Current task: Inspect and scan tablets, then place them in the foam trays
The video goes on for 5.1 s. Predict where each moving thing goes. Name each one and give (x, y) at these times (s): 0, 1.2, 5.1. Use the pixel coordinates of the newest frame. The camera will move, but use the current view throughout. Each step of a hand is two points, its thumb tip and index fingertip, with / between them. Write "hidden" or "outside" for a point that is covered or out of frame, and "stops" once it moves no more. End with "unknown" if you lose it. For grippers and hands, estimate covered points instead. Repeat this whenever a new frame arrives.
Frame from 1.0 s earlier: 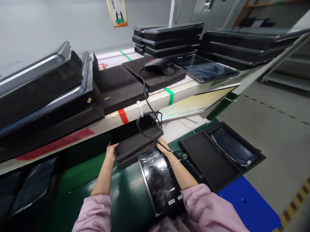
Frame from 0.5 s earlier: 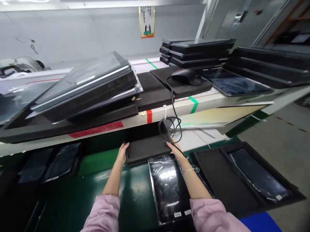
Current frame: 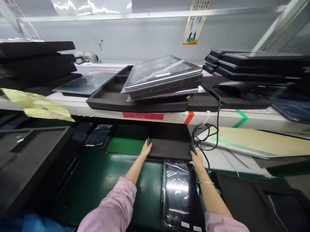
empty black foam tray: (170, 142) (208, 157) (208, 157)
left hand: (151, 142)/(148, 137) (174, 201)/(159, 187) (171, 197)/(161, 197)
right hand: (192, 151)/(192, 147) (302, 90)/(299, 77) (233, 189)/(218, 181)

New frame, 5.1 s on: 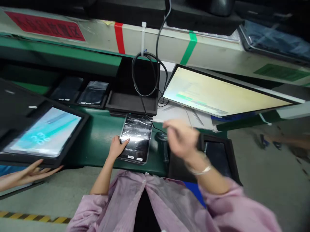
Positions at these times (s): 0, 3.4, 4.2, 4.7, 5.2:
stack of film-covered tablets with two labels: (136, 137) hidden hidden (113, 153) (111, 153)
black tablet with one white label: (276, 42) (278, 45) (212, 136) (158, 154) (154, 154)
right hand: (165, 126)/(158, 122) (299, 50)/(273, 64) (291, 179)/(270, 162) (200, 146)/(190, 136) (191, 145)/(183, 136)

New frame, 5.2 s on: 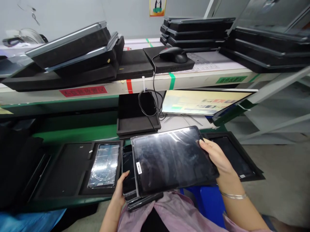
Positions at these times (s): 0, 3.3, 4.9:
stack of film-covered tablets with two labels: (133, 175) (219, 63) (234, 58)
black tablet with one white label: (173, 160) (196, 156) (196, 156)
tilted stack of tablets with foam spacers: (68, 50) (68, 50) (94, 39)
left hand: (131, 171)/(132, 173) (253, 47)/(227, 46) (56, 28)/(65, 36)
right hand: (198, 142)/(190, 139) outside/(308, 42) (94, 26)/(100, 23)

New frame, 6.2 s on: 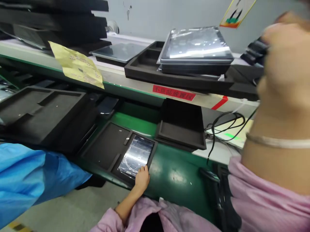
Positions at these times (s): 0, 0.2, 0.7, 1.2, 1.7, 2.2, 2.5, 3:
two-slot foam tray holding one tablet: (121, 153) (121, 153) (144, 163) (143, 165) (158, 173) (159, 177) (161, 178) (164, 178)
left hand: (147, 173)/(147, 169) (149, 174)/(149, 171) (148, 177)/(146, 173) (155, 182)/(145, 175) (172, 195)/(165, 181) (176, 196)/(165, 181) (173, 197)/(165, 183) (172, 195)/(164, 179)

